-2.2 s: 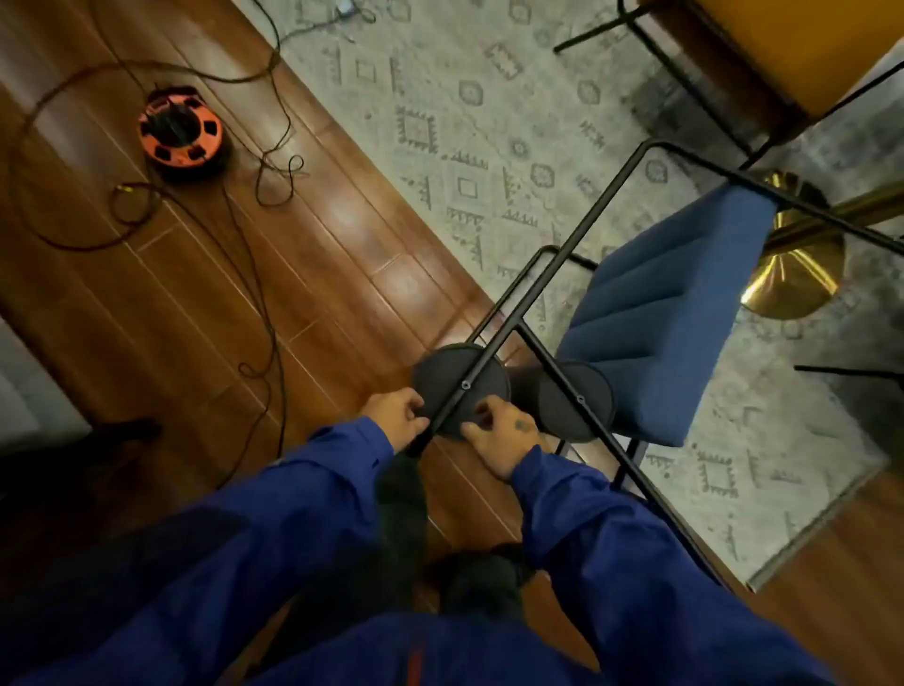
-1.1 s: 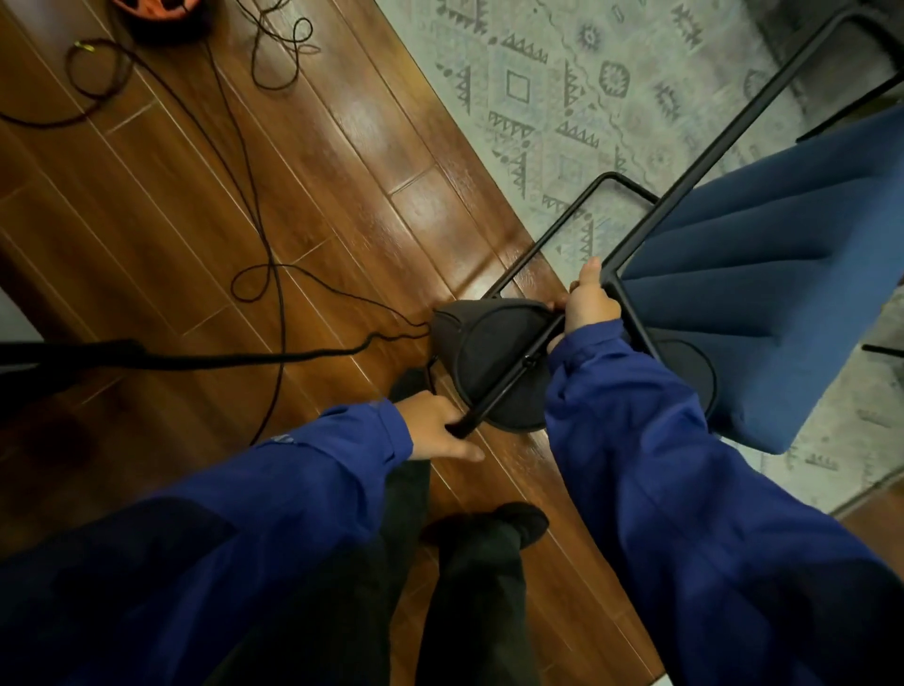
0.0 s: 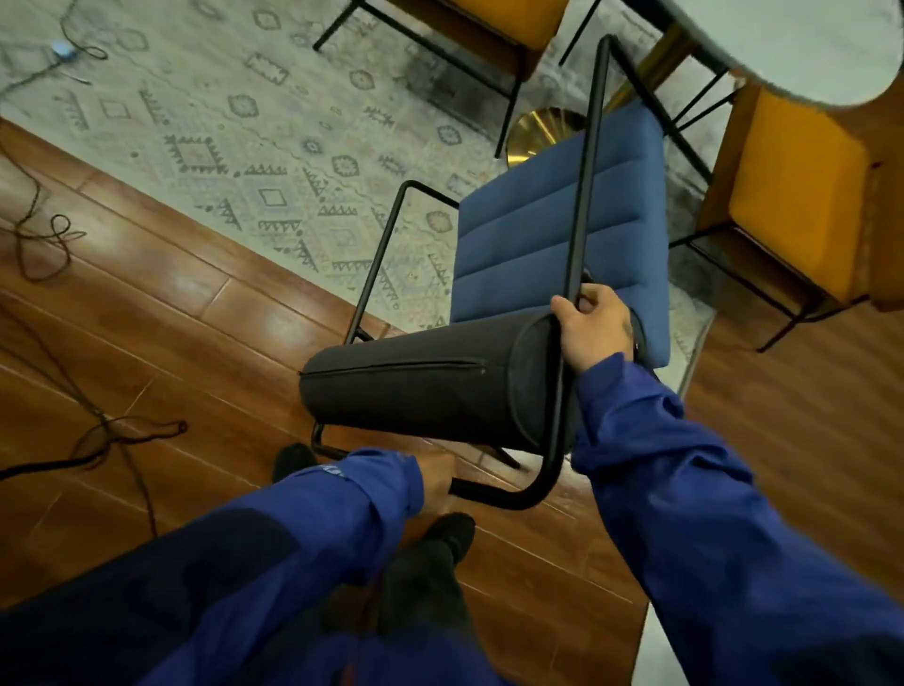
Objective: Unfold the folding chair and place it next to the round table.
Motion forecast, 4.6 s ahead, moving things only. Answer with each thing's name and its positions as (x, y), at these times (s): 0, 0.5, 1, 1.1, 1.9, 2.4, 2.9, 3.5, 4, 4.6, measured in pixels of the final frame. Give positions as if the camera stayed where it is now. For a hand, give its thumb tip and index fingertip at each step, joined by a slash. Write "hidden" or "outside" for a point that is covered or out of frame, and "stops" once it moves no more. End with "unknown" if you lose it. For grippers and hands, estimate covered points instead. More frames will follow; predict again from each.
blue chair with black metal frame and dark bolster backrest: (523, 290) (566, 285) (579, 281) (582, 281) (646, 287) (658, 340) (646, 373) (643, 374) (643, 374) (641, 363)
right hand: (554, 298)/(567, 296) (544, 474)/(533, 452) (556, 488)/(551, 472) (568, 480)/(553, 462) (647, 478)/(660, 505) (678, 556)/(697, 590) (682, 600)/(661, 609) (722, 562)/(729, 579) (812, 458)/(813, 472) (804, 437)/(802, 439)

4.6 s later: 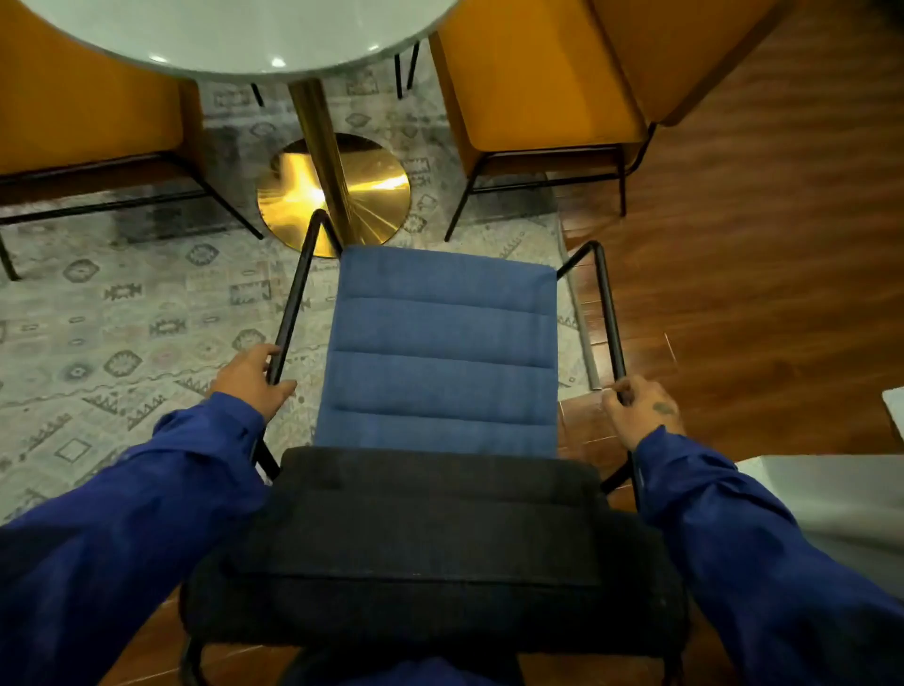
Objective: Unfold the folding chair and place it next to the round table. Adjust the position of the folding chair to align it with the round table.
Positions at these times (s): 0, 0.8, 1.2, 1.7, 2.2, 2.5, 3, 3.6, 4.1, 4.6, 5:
blue chair with black metal frame and dark bolster backrest: (439, 413) (447, 416) (432, 421) (388, 426) (387, 427) (376, 433) (376, 433) (376, 433) (387, 431) (385, 435) (374, 414)
left hand: (294, 387)/(278, 356) (287, 350)/(288, 376) (262, 370)/(265, 400) (188, 429)/(199, 451) (229, 463)/(208, 452) (307, 533)/(301, 509) outside outside outside outside outside
right hand: (610, 396)/(616, 391) (617, 362)/(609, 376) (600, 352)/(593, 368) (534, 332)/(534, 349) (541, 384)/(551, 360) (466, 486)/(465, 454) outside/(450, 659) outside/(480, 685) outside/(533, 655) outside/(530, 660) outside/(525, 657)

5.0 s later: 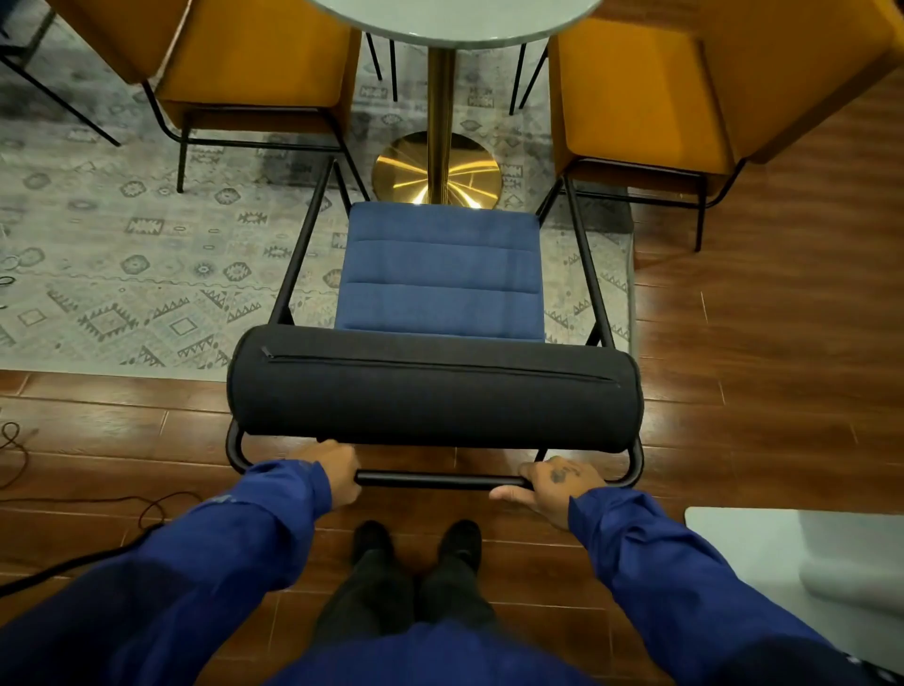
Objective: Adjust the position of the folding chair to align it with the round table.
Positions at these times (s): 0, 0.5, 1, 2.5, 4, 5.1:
blue chair with black metal frame and dark bolster backrest: (439, 311) (439, 274) (438, 282) (439, 195) (436, 171) (436, 192)
left hand: (353, 483)/(343, 483) (345, 419)/(336, 425) (357, 432)/(347, 434) (365, 305)/(345, 308) (311, 125)/(314, 139) (321, 167)/(315, 163)
right hand: (492, 493)/(526, 492) (483, 434)/(522, 438) (481, 439)/(515, 442) (479, 310)/(517, 319) (561, 155)/(561, 165) (562, 187)/(575, 183)

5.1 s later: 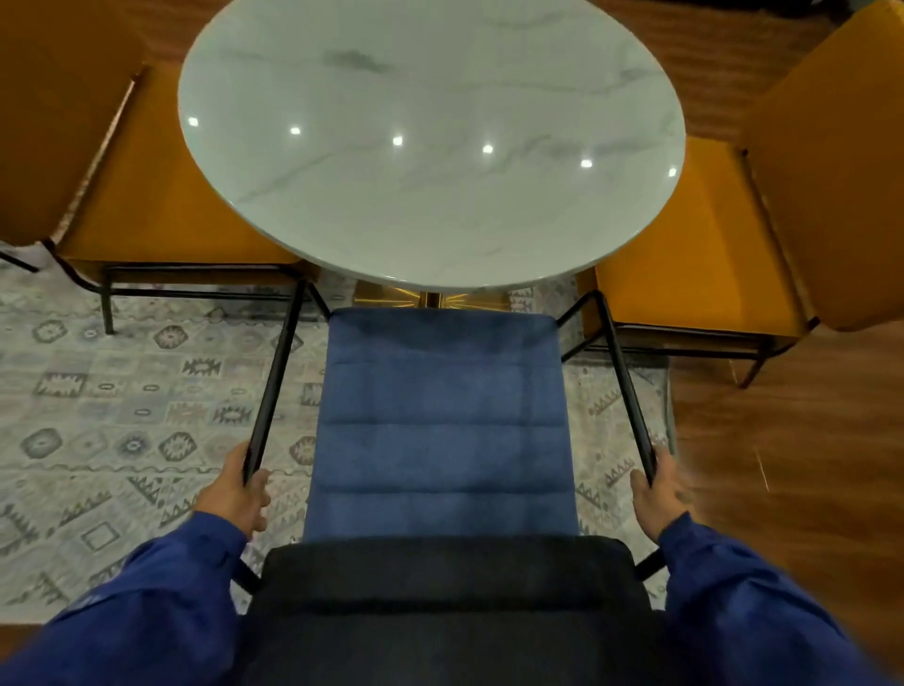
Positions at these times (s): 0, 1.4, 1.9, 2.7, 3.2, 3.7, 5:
blue chair with black metal frame and dark bolster backrest: (442, 484) (432, 446) (427, 478) (423, 481) (420, 486) (416, 489) (428, 493)
left hand: (259, 474)/(252, 454) (252, 405)/(230, 453) (239, 451)/(215, 494) (235, 447)/(211, 498) (232, 449)/(209, 495) (229, 452)/(201, 493) (294, 525)/(296, 510)
right hand: (632, 475)/(649, 456) (615, 409)/(622, 437) (618, 448)/(626, 474) (616, 451)/(627, 482) (612, 452)/(626, 480) (611, 460)/(624, 490) (589, 550)/(583, 520)

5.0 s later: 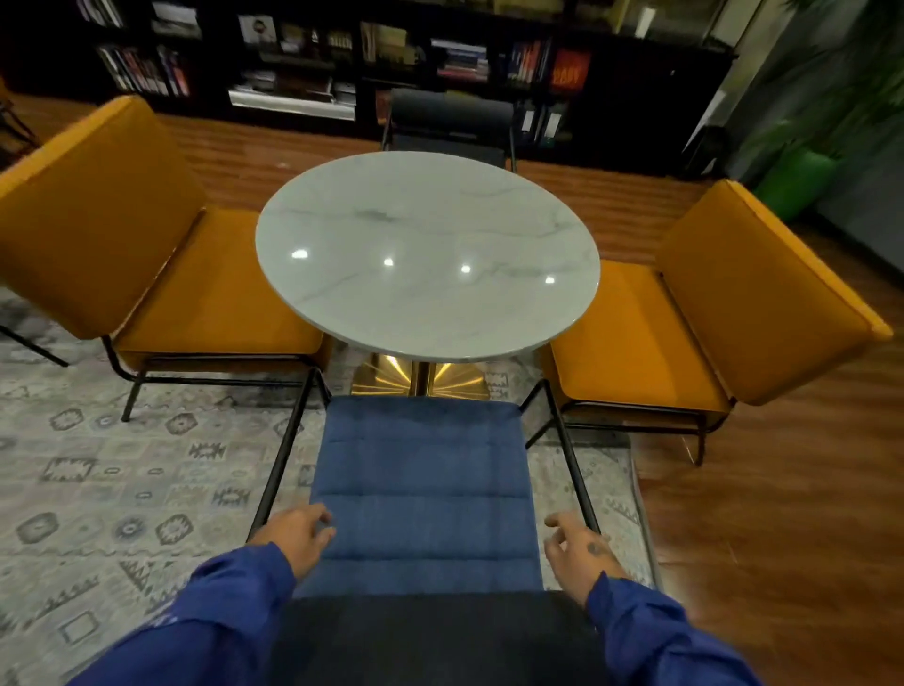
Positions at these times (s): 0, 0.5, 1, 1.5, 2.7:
blue chair with black metal frame and dark bolster backrest: (422, 537) (422, 537) (422, 537) (421, 537) (419, 518)
left hand: (328, 529)/(327, 522) outside outside outside outside
right hand: (550, 541)/(546, 523) outside outside outside outside

